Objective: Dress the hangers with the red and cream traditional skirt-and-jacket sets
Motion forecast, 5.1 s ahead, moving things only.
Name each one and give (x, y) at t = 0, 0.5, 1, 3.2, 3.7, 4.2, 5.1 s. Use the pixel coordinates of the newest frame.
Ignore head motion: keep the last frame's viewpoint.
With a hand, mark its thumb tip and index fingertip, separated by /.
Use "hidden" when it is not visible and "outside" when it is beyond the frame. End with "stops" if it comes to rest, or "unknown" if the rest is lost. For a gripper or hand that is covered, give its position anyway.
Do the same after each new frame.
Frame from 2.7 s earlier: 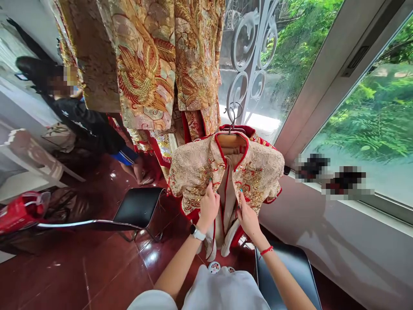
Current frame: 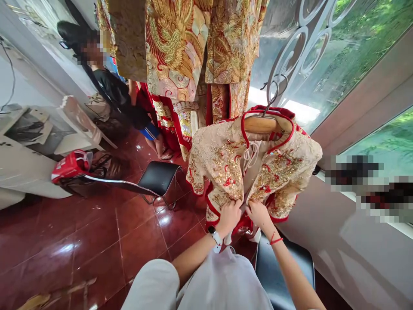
left hand: (235, 209)/(239, 205) (227, 205)/(227, 199) (200, 195)/(198, 194) (217, 233)/(214, 229) (224, 221)/(223, 221) (232, 226)/(226, 225) (233, 227)/(230, 223)
right hand: (248, 207)/(248, 211) (253, 205)/(253, 209) (274, 209)/(273, 211) (253, 226)/(255, 232) (259, 231)/(261, 231) (236, 229)/(237, 226) (237, 229)/(240, 225)

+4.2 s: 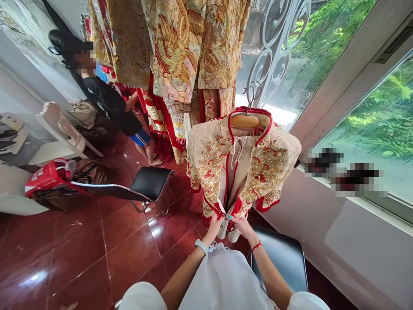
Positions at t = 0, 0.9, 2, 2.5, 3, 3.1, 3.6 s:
right hand: (230, 218)/(231, 216) (231, 218)/(233, 215) (230, 215)/(231, 213) (229, 215)/(231, 212) (228, 213)/(231, 211) (229, 213)/(230, 212) (229, 211)/(232, 207)

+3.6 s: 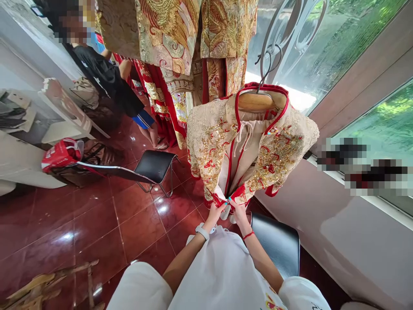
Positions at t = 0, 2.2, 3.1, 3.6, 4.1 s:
right hand: (228, 200)/(233, 197) (229, 197)/(229, 203) (238, 183)/(234, 182) (241, 195)/(238, 195) (235, 181)/(233, 187)

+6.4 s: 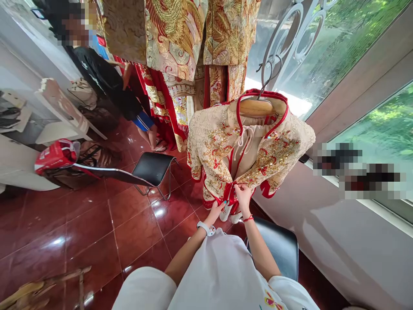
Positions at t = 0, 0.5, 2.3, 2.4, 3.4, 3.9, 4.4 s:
right hand: (235, 185)/(235, 190) (234, 181)/(235, 188) (305, 142)/(311, 133) (310, 132)/(308, 130) (299, 157)/(311, 150) (259, 186)/(258, 190) (257, 193)/(257, 197)

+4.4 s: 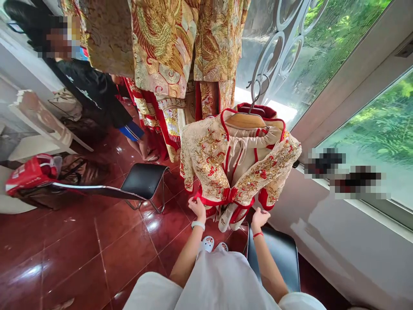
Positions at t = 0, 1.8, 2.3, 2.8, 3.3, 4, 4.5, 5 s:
left hand: (201, 197)/(199, 197) (222, 204)/(226, 197) (223, 203)/(227, 198) (223, 205)/(227, 199) (229, 196)/(228, 199) (230, 195)/(230, 199) (229, 194)/(230, 198) (212, 174)/(213, 172)
right hand: (254, 201)/(254, 205) (229, 192)/(231, 192) (231, 189)/(234, 194) (231, 192)/(232, 197) (231, 199)/(236, 204) (237, 181)/(240, 188) (239, 169)/(241, 175) unknown

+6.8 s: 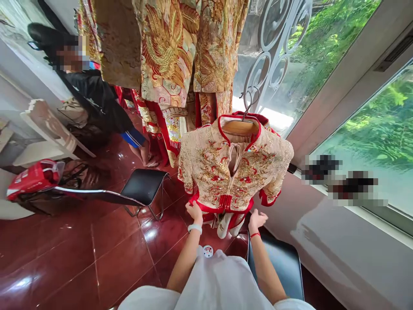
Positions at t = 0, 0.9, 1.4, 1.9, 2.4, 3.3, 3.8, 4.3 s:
left hand: (195, 200)/(196, 198) (228, 189)/(229, 188) (229, 183)/(229, 185) (230, 187)/(231, 189) (212, 176)/(214, 181) (185, 154)/(185, 146) (201, 197)/(198, 202) (207, 201)/(207, 200)

